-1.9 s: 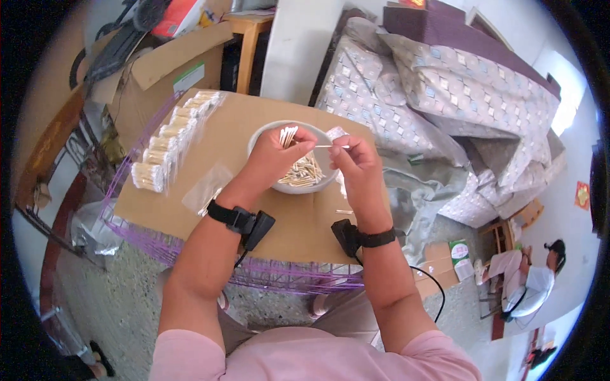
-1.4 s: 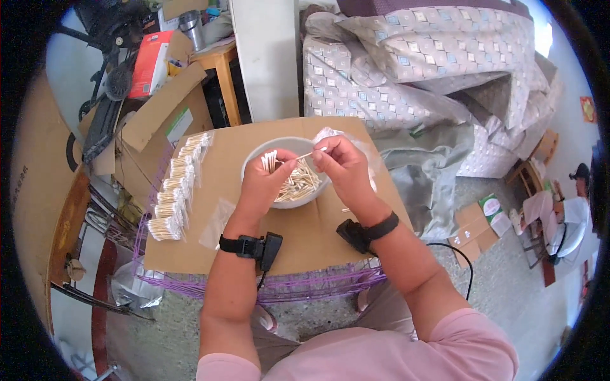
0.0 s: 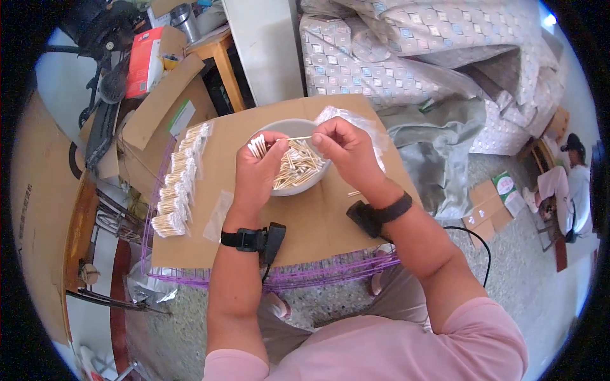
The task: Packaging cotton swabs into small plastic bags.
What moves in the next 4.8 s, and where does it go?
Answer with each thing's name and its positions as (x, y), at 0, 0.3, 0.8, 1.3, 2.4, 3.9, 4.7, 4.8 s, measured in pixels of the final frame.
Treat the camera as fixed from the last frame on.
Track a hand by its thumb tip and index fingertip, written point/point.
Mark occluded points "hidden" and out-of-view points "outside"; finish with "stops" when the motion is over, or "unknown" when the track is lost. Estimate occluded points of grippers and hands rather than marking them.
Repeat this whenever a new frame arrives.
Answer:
right hand: (315, 139)/(318, 140) (315, 140)/(318, 145) (313, 142)/(316, 148) (313, 142)/(316, 153) (313, 144)/(314, 145) (311, 148)/(313, 147) unknown

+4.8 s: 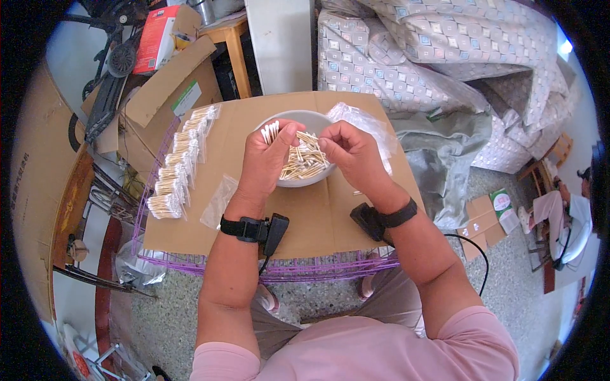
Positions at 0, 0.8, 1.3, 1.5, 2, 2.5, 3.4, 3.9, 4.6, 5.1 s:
bunch of cotton swabs: (271, 133) (270, 133) (271, 133) (270, 132) (253, 126) (241, 122) (248, 122) (278, 135) (273, 137) (270, 136)
single cotton swab: (309, 135) (308, 136) (308, 136) (307, 137) (275, 128) hidden hidden hidden hidden hidden
single cotton swab: hidden hidden hidden hidden hidden hidden (320, 122) (327, 126) (313, 139) (315, 140)
left hand: (292, 125)/(302, 129) (291, 124)/(301, 131) (292, 124)/(302, 131) (292, 125)/(301, 132) (265, 117)/(283, 129) (248, 110)/(264, 107) (258, 112)/(272, 112) (303, 131)/(307, 128) (304, 137)/(304, 132) (299, 135)/(302, 132)

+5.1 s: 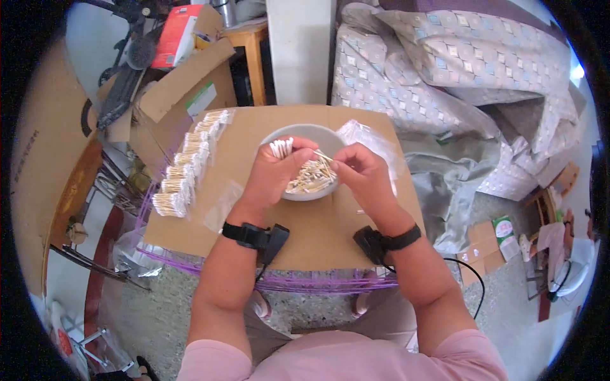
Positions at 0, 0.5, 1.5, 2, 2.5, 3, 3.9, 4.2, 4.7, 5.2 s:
bunch of cotton swabs: (281, 149) (281, 150) (283, 154) (284, 154) (295, 163) (285, 153) stops
left hand: (310, 151)/(313, 148) (309, 150)/(313, 147) (312, 156)/(315, 152) (313, 155)/(318, 153) (322, 170)/(323, 169) (310, 152)/(314, 153) stops

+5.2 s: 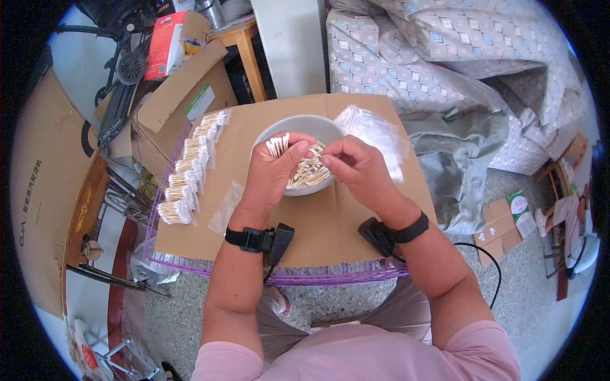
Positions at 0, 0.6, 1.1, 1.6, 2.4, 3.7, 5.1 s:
bunch of cotton swabs: (277, 146) (279, 147) (279, 146) (280, 148) (289, 149) (303, 229) (334, 300)
left hand: (304, 142)/(310, 142) (305, 143)/(311, 143) (305, 142)/(312, 143) (306, 142)/(314, 144) (315, 148)/(324, 148) (324, 227)/(334, 247) (335, 310)/(345, 312)
right hand: (326, 161)/(328, 160) (325, 163)/(328, 162) (324, 164)/(327, 163) (323, 165)/(328, 163) (337, 151)/(340, 147) (331, 224)/(310, 213) (339, 300)/(337, 287)

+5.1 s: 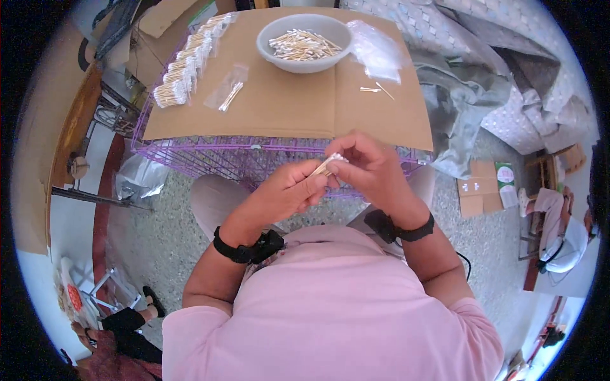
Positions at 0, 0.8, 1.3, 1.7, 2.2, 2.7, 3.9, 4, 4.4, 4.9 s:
bunch of cotton swabs: (326, 167) (337, 166) (362, 134) (377, 122) (373, 123) (372, 124) (367, 99) (365, 100) (362, 111) (360, 117)
small clear plastic bag: (228, 89) (228, 89) (228, 89) (248, 95) (301, 108) (295, 114) (324, 132) (326, 133) (338, 133) (336, 133)
left hand: (327, 177)/(336, 186) (339, 173)/(343, 188) (257, 109)/(258, 95) (244, 120)/(247, 101) (290, 104)/(303, 90) (309, 92)/(317, 88) (324, 106)/(325, 101) (327, 108)/(329, 103) (334, 108)/(337, 102) (341, 112)/(345, 104)
right hand: (332, 167)/(331, 153) (338, 165)/(336, 165) (373, 131)/(372, 128) (386, 121)/(387, 121) (382, 124)/(384, 121) (380, 124)/(382, 123) (376, 102)/(376, 98) (372, 102)/(374, 98) (370, 113)/(373, 108) (365, 117)/(365, 115)

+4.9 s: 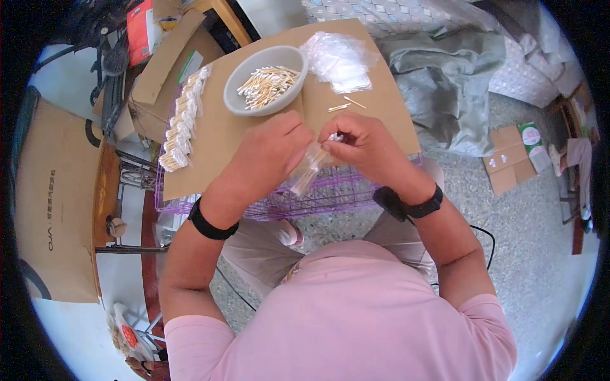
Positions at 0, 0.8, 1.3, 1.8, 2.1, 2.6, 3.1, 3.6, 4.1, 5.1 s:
bunch of cotton swabs: (324, 148) (325, 141) (310, 154) (319, 150) (309, 162) (312, 167) (302, 164) (218, 144) stops
small clear plastic bag: (306, 170) (308, 163) (308, 153) (316, 146) (299, 160) (303, 165) (298, 165) (220, 136) stops
left hand: (302, 149)/(302, 142) (306, 138)/(305, 131) (294, 133)/(293, 126) (277, 149)/(268, 121) (277, 170)/(293, 156) (280, 167)/(300, 157) (282, 168)/(289, 159) (209, 141)/(214, 137) (203, 148)/(196, 139) (268, 140)/(269, 137)
right hand: (329, 146)/(329, 143) (326, 142)/(322, 132) (331, 150)/(320, 125) (342, 128)/(337, 122) (339, 139)/(334, 134) (340, 153)/(335, 145) (332, 159)/(324, 151) (359, 140)/(355, 137) (357, 145)/(353, 140) (314, 71)/(312, 68)

